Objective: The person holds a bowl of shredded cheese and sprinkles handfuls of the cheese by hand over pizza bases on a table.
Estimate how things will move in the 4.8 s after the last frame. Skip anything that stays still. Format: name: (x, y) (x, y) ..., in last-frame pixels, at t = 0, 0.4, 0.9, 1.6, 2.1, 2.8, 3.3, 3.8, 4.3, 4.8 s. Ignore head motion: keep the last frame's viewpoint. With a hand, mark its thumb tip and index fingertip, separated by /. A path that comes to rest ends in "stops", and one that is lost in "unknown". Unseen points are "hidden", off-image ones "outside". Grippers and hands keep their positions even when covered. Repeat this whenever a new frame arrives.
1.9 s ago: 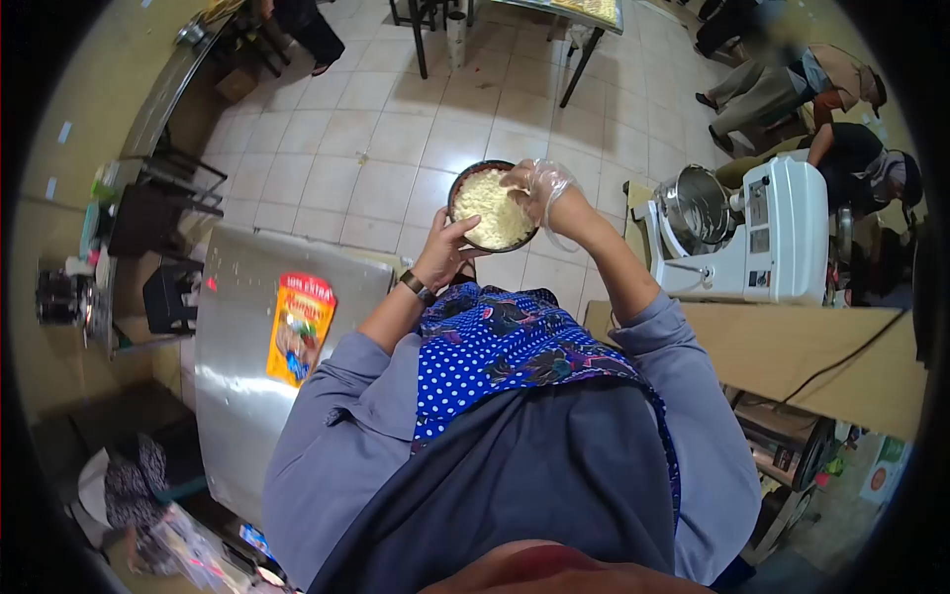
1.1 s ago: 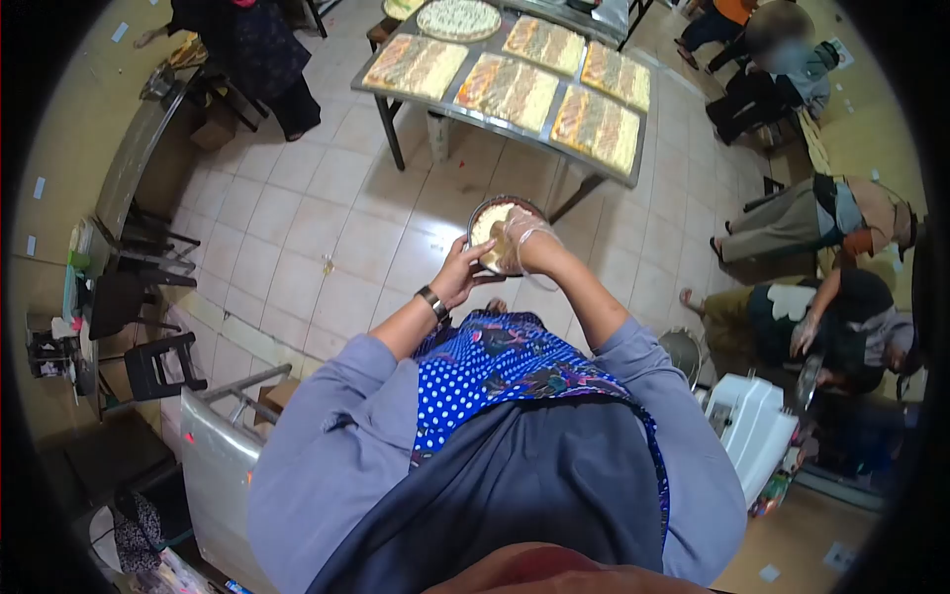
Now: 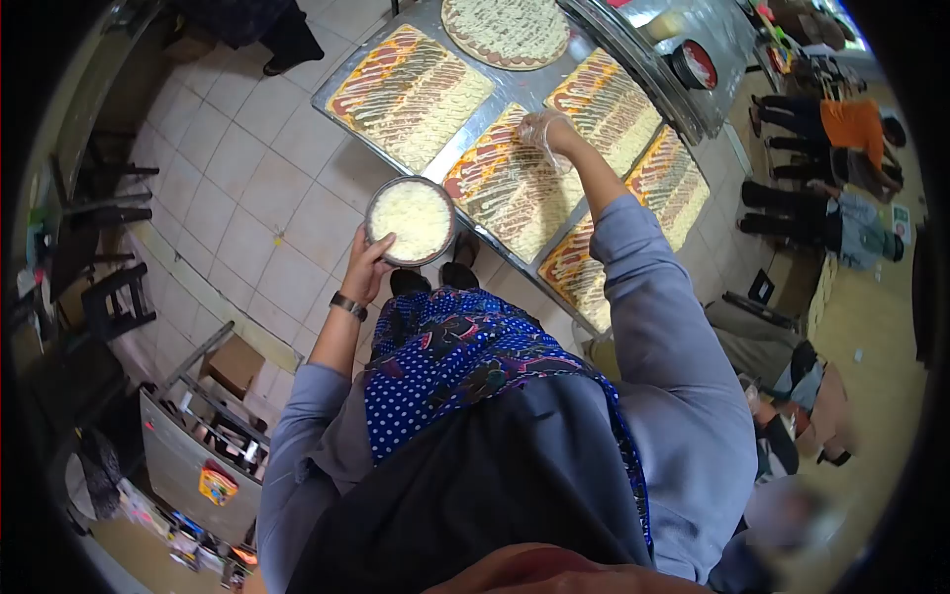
dark bowl of shredded cheese: (411, 221) (393, 251) (392, 251) (401, 253) (414, 245) (470, 200) (440, 204) (417, 215) (410, 229) (428, 222)
left hand: (393, 236)/(384, 216) (380, 271)/(369, 254) (378, 268)/(369, 254) (385, 268)/(376, 253) (395, 258)/(389, 243) (455, 210)/(436, 200) (424, 219)/(408, 206) (399, 232)/(391, 219) (393, 245)/(386, 230) (410, 236)/(399, 221)
right hand: (517, 137)/(520, 132) (502, 129)/(497, 126) (462, 180)/(451, 179) (495, 181)/(493, 179) (518, 154)/(514, 152) (478, 210)/(461, 199) (518, 138)/(513, 137) (536, 115)/(535, 115) (497, 131)/(494, 132) (491, 160)/(482, 157)

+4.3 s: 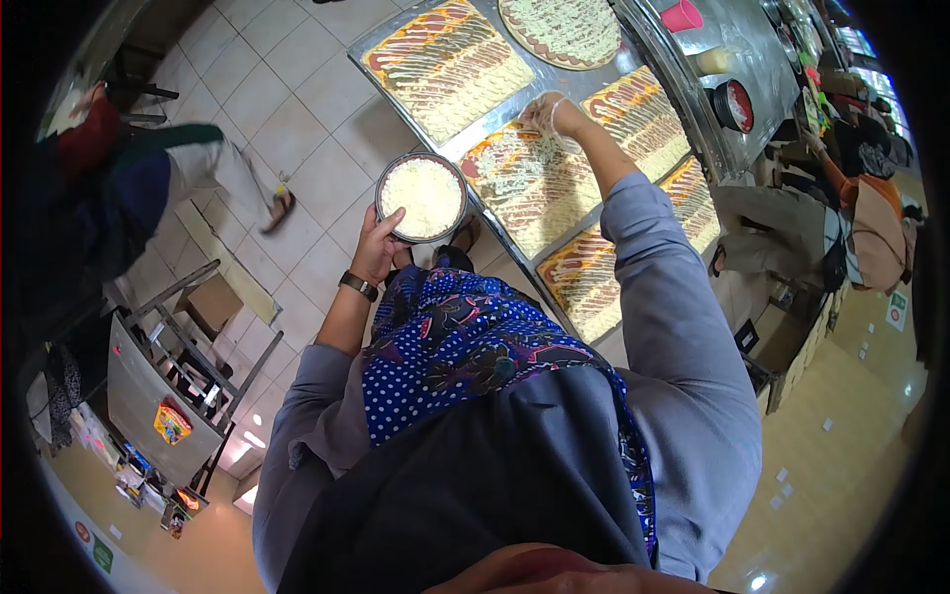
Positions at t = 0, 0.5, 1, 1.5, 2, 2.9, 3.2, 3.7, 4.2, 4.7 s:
dark bowl of shredded cheese: (420, 198) (440, 195) (496, 187) (460, 182) (423, 197) (418, 224) (416, 230) (402, 231) (412, 217) (512, 174)
left hand: (400, 210)/(395, 194) (419, 204)/(410, 188) (478, 191)/(464, 179) (438, 190)/(429, 174) (401, 207)/(399, 192) (396, 232)/(393, 214) (392, 237)/(390, 219) (380, 240)/(380, 222) (387, 222)/(386, 205) (494, 172)/(478, 156)
right hand: (529, 120)/(525, 121) (517, 146)/(509, 142) (495, 200)/(487, 181) (569, 152)/(566, 149) (592, 153)/(597, 152) (534, 197)/(530, 193) (522, 207)/(519, 204) (545, 204)/(540, 206) (553, 191)/(552, 186) (498, 192)/(500, 172)

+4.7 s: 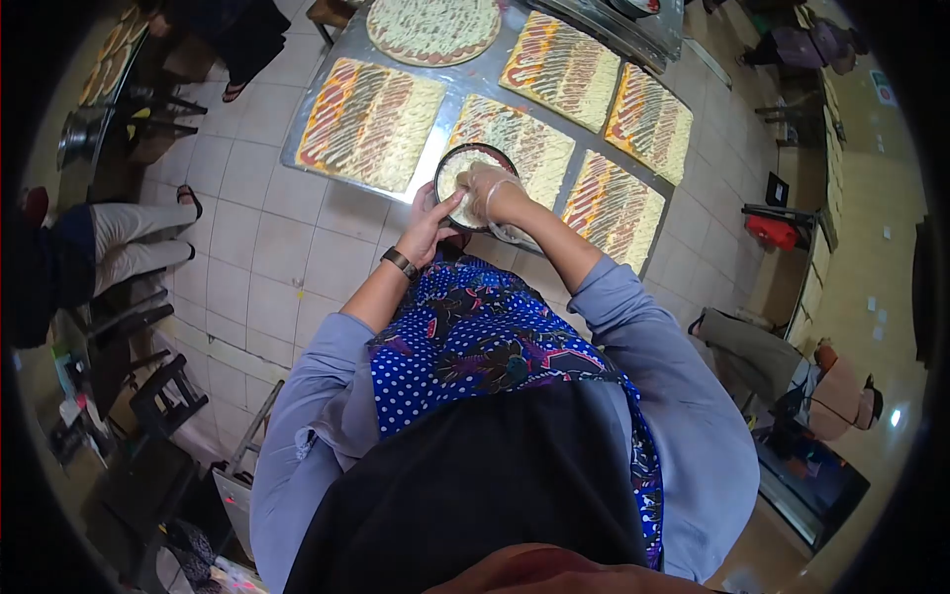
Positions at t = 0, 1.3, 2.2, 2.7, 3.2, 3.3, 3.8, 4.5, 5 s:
dark bowl of shredded cheese: (473, 186) hidden (401, 132) (401, 132) (428, 143) (439, 144) (467, 143) (431, 113) (411, 115)
right hand: (472, 207)/(463, 189) (555, 171)/(552, 172) (553, 237)/(555, 235) (521, 211)/(518, 210) (478, 151)/(482, 145) (435, 156)/(447, 138) (510, 167)/(510, 164) (579, 142)/(574, 141) (530, 136)/(526, 134)

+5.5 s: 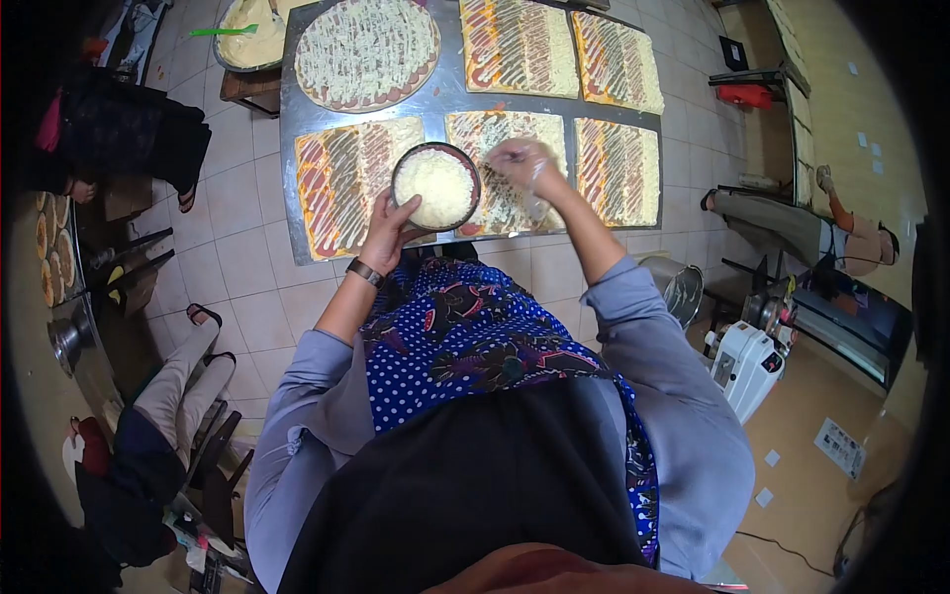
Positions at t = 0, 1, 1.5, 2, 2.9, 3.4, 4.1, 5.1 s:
dark bowl of shredded cheese: (436, 186) (409, 181) (391, 190) (387, 202) (448, 201) (407, 197) (413, 205) (464, 217)
left hand: (416, 198)/(405, 185) (388, 198)/(383, 184) (369, 210)/(362, 192) (364, 223)/(358, 202) (430, 213)/(417, 199) (387, 213)/(380, 197) (391, 219)/(385, 202) (446, 228)/(432, 214)
right hand: (491, 166)/(490, 161) (525, 113)/(521, 113) (480, 114)/(468, 113) (489, 154)/(476, 153) (458, 209)/(452, 202) (489, 206)/(482, 199) (541, 171)/(538, 167) (471, 221)/(460, 215)

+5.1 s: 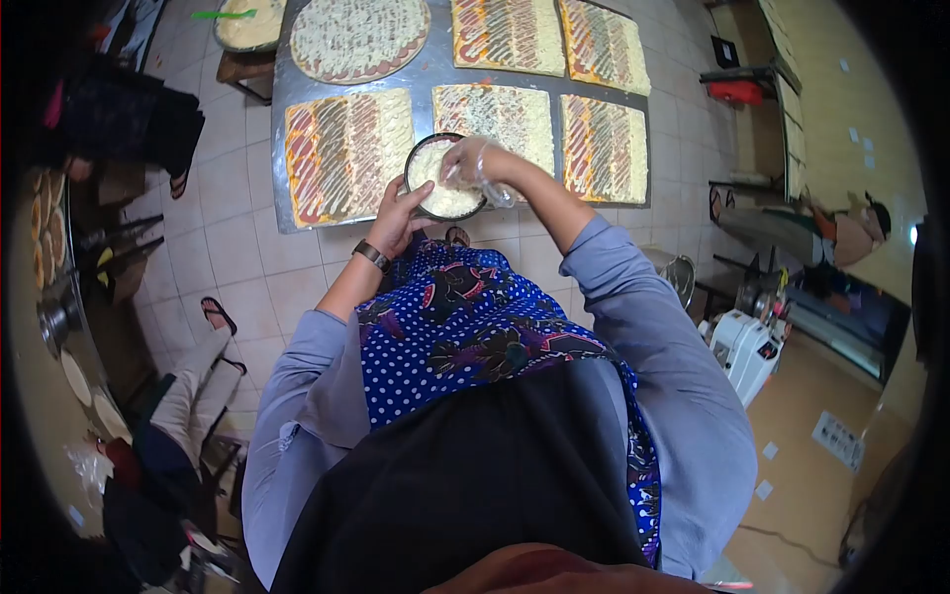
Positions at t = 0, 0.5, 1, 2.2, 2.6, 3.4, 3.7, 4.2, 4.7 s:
dark bowl of shredded cheese: (447, 177) (424, 219) (431, 250) (464, 200) (508, 180) (503, 190) (510, 190) stops
left hand: (428, 185)/(416, 177) (412, 238)/(401, 227) (420, 271)/(410, 258) (407, 241)/(416, 223) unknown
right hand: (454, 182)/(444, 176) (518, 178)/(511, 173) (517, 110)/(516, 109) (485, 175)/(465, 183) (534, 161)/(510, 167) (527, 172)/(507, 177) (531, 171)/(512, 176) stops

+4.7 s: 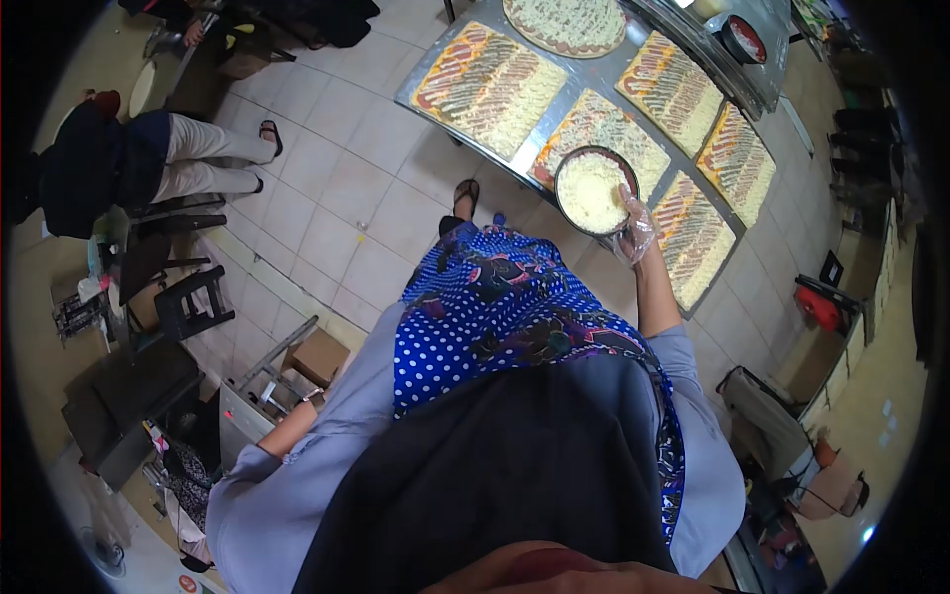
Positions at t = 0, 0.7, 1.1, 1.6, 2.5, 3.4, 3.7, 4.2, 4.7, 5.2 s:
dark bowl of shredded cheese: (597, 190) (562, 182) (493, 165) (433, 107) (419, 72) (367, 122) (373, 129) (373, 126) (375, 125) (381, 120)
left hand: (359, 436)/(361, 432) (416, 218)/(413, 218) (451, 141)/(480, 144) (388, 91)/(416, 93) (382, 61)/(399, 65) (329, 119)/(350, 118) (335, 123)/(356, 126) (334, 120)/(356, 121) (337, 117)/(358, 118) (343, 109)/(365, 110)
right hand: (621, 184)/(604, 184) (586, 177)/(574, 177) (516, 150)/(519, 147) (389, 112)/(386, 89) (461, 54)/(468, 50) (450, 69)/(439, 70) (443, 85)/(436, 83) (480, 70)/(479, 70) (487, 106)/(478, 105) (495, 77)/(497, 78)

